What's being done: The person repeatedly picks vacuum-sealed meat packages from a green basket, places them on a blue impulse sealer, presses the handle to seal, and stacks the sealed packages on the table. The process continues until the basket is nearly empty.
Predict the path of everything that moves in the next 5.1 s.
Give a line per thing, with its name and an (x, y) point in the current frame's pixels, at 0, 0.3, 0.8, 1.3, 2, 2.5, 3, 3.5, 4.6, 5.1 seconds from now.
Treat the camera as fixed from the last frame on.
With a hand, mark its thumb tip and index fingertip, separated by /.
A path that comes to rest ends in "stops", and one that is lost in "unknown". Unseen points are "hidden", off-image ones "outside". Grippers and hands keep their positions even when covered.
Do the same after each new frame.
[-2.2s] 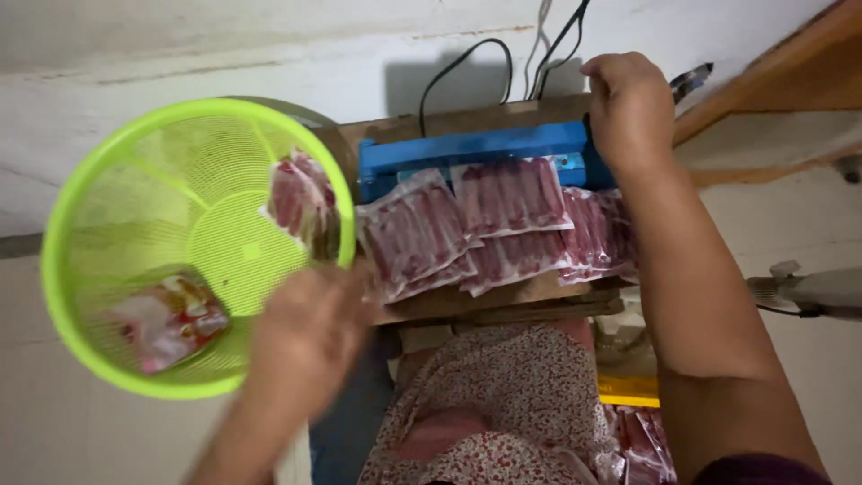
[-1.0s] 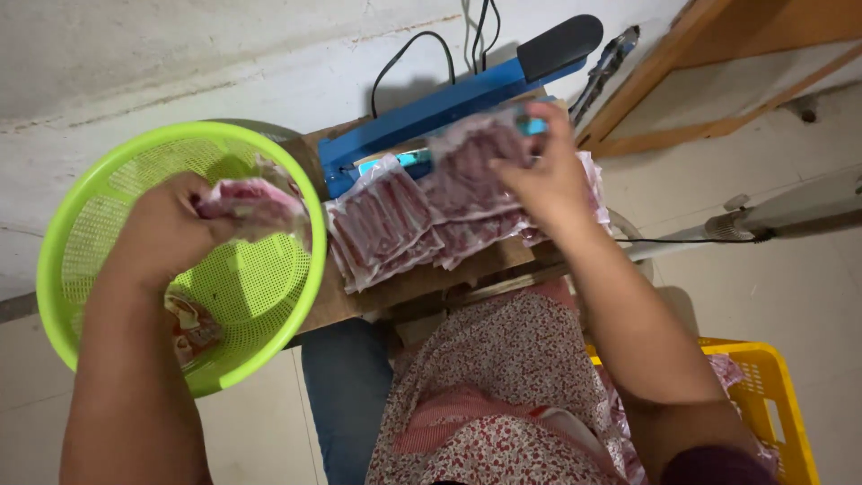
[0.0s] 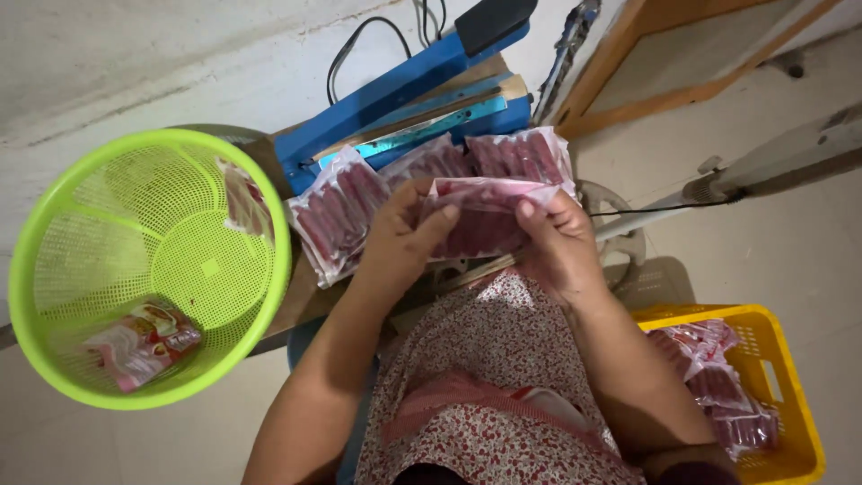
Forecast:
clear pack of red sausages: (485, 216) (485, 216) (499, 197) (489, 213) (480, 233) (463, 255) (452, 253) (467, 235) (462, 243) (431, 162)
left hand: (463, 219)/(454, 189) (449, 219)/(439, 182) (462, 227)/(453, 224) (477, 292)/(477, 262) (441, 239)/(425, 201) (449, 231)/(446, 222) (403, 236)/(408, 206) (398, 261)/(381, 250) (420, 221)/(414, 215) (380, 138)/(368, 135)
right hand: (518, 208)/(509, 193) (506, 200)/(506, 187) (526, 247)/(497, 204) (504, 249)/(482, 212) (509, 231)/(483, 198) (492, 245)/(470, 222) (499, 231)/(459, 214) (521, 212)/(469, 202) (499, 203)/(495, 204) (445, 111)/(454, 108)

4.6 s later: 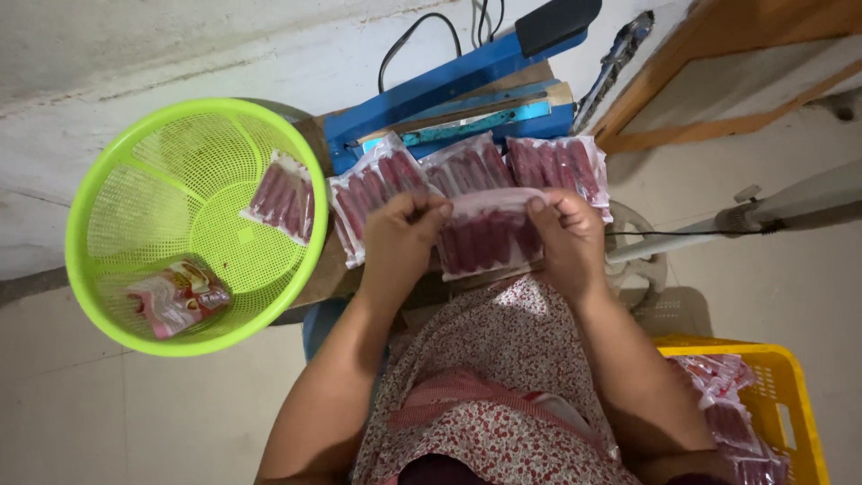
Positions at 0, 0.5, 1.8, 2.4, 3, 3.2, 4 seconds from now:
blue impulse sealer arm with black handle: (465, 73) (465, 73) (474, 83) (469, 104) (463, 91) (471, 66) (469, 69)
clear pack of red sausages: (490, 233) (467, 155) (467, 140) (467, 140) (467, 140) (467, 140) (475, 145)
clear pack of red sausages: (280, 197) (280, 197) (280, 197) (280, 197) (292, 195) (295, 198) (244, 183)
left hand: (452, 207)/(447, 201) (421, 126)/(410, 122) (470, 225)/(470, 209) (448, 298)/(429, 283) (278, 197)/(273, 184) (287, 202)/(273, 180) (227, 201)/(215, 191)
right hand: (532, 198)/(528, 198) (487, 107)/(495, 106) (519, 12)/outside (531, 43)/(518, 26) (549, 3)/outside (575, 15)/(578, 3) (500, 143)/(514, 91)

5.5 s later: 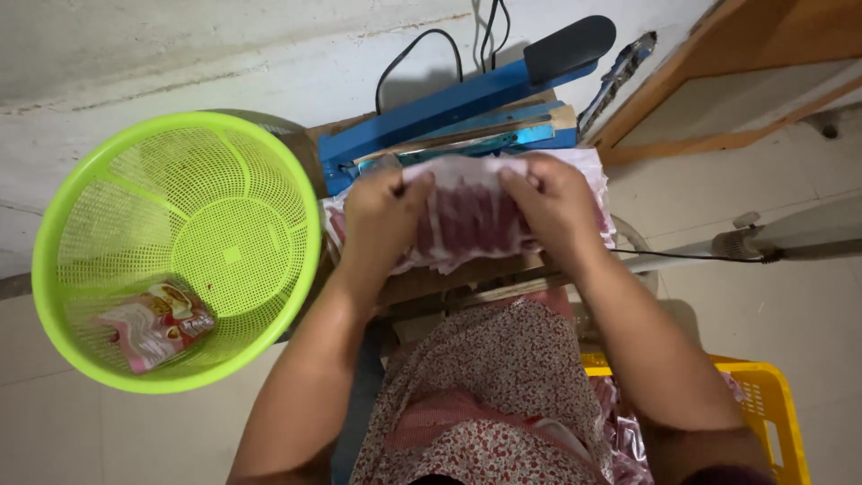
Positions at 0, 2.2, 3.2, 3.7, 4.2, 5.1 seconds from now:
blue impulse sealer arm with black handle: (471, 94) (460, 120) (476, 90) stops
clear pack of red sausages: (466, 209) (456, 172) (456, 172) (446, 165) (446, 152) (367, 225)
sausage pack with printed red label: (152, 323) (152, 323) (170, 317) (174, 308) (178, 285) (163, 265)
left hand: (431, 182)/(417, 199) (251, 272)/(248, 260) (135, 299)/(116, 276) (182, 338)/(164, 308) (174, 305)/(157, 293) (103, 263)/(113, 263)
right hand: (498, 175)/(505, 191) (544, 71)/(531, 49) unknown

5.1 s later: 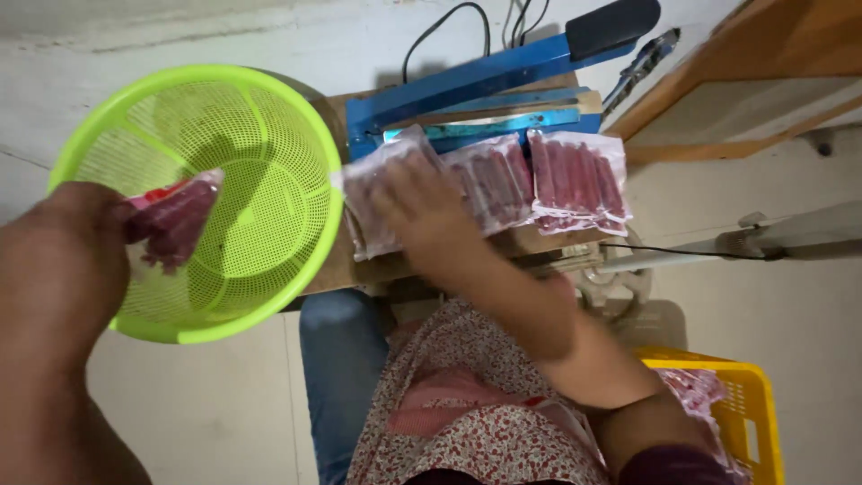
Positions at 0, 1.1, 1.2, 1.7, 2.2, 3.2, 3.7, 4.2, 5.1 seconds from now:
sausage pack with printed red label: (172, 220) (401, 209) (422, 219) (471, 159) (492, 180) (502, 150) (498, 137) (493, 126) (486, 125)
left hand: (114, 211)/(122, 213) (384, 205)/(398, 179) (419, 193)/(442, 190) (458, 204)/(439, 137) (450, 170)/(443, 156) (463, 121)/(448, 121) (486, 155)/(474, 136) (481, 171)/(491, 143) (467, 170)/(479, 147)
right hand: (387, 192)/(373, 193) (413, 251)/(375, 160) (430, 243)/(410, 190) (481, 186)/(471, 134) (519, 176)/(512, 162) (521, 99)/(524, 100) (536, 90)/(544, 101) (510, 166)/(510, 136) (491, 172)/(503, 138)

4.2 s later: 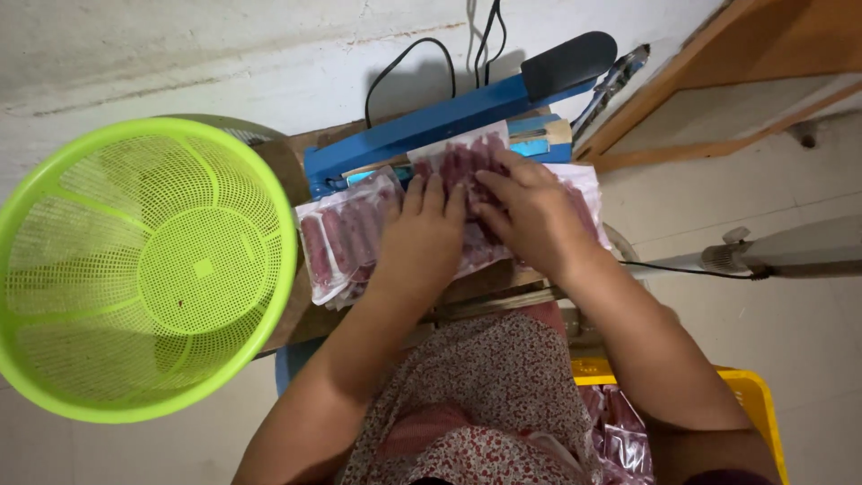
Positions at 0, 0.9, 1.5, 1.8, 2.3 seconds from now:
blue impulse sealer arm with black handle: (469, 109) (469, 109) (482, 115) (471, 131) (464, 151)
left hand: (452, 216)/(460, 187) (438, 216)/(448, 192) (445, 304)/(454, 278) (459, 342)/(468, 318) (475, 387)/(476, 368)
right hand: (483, 206)/(482, 174) (465, 213)/(475, 177) (549, 11)/outside (539, 44)/(542, 25) (539, 69)/(529, 55)

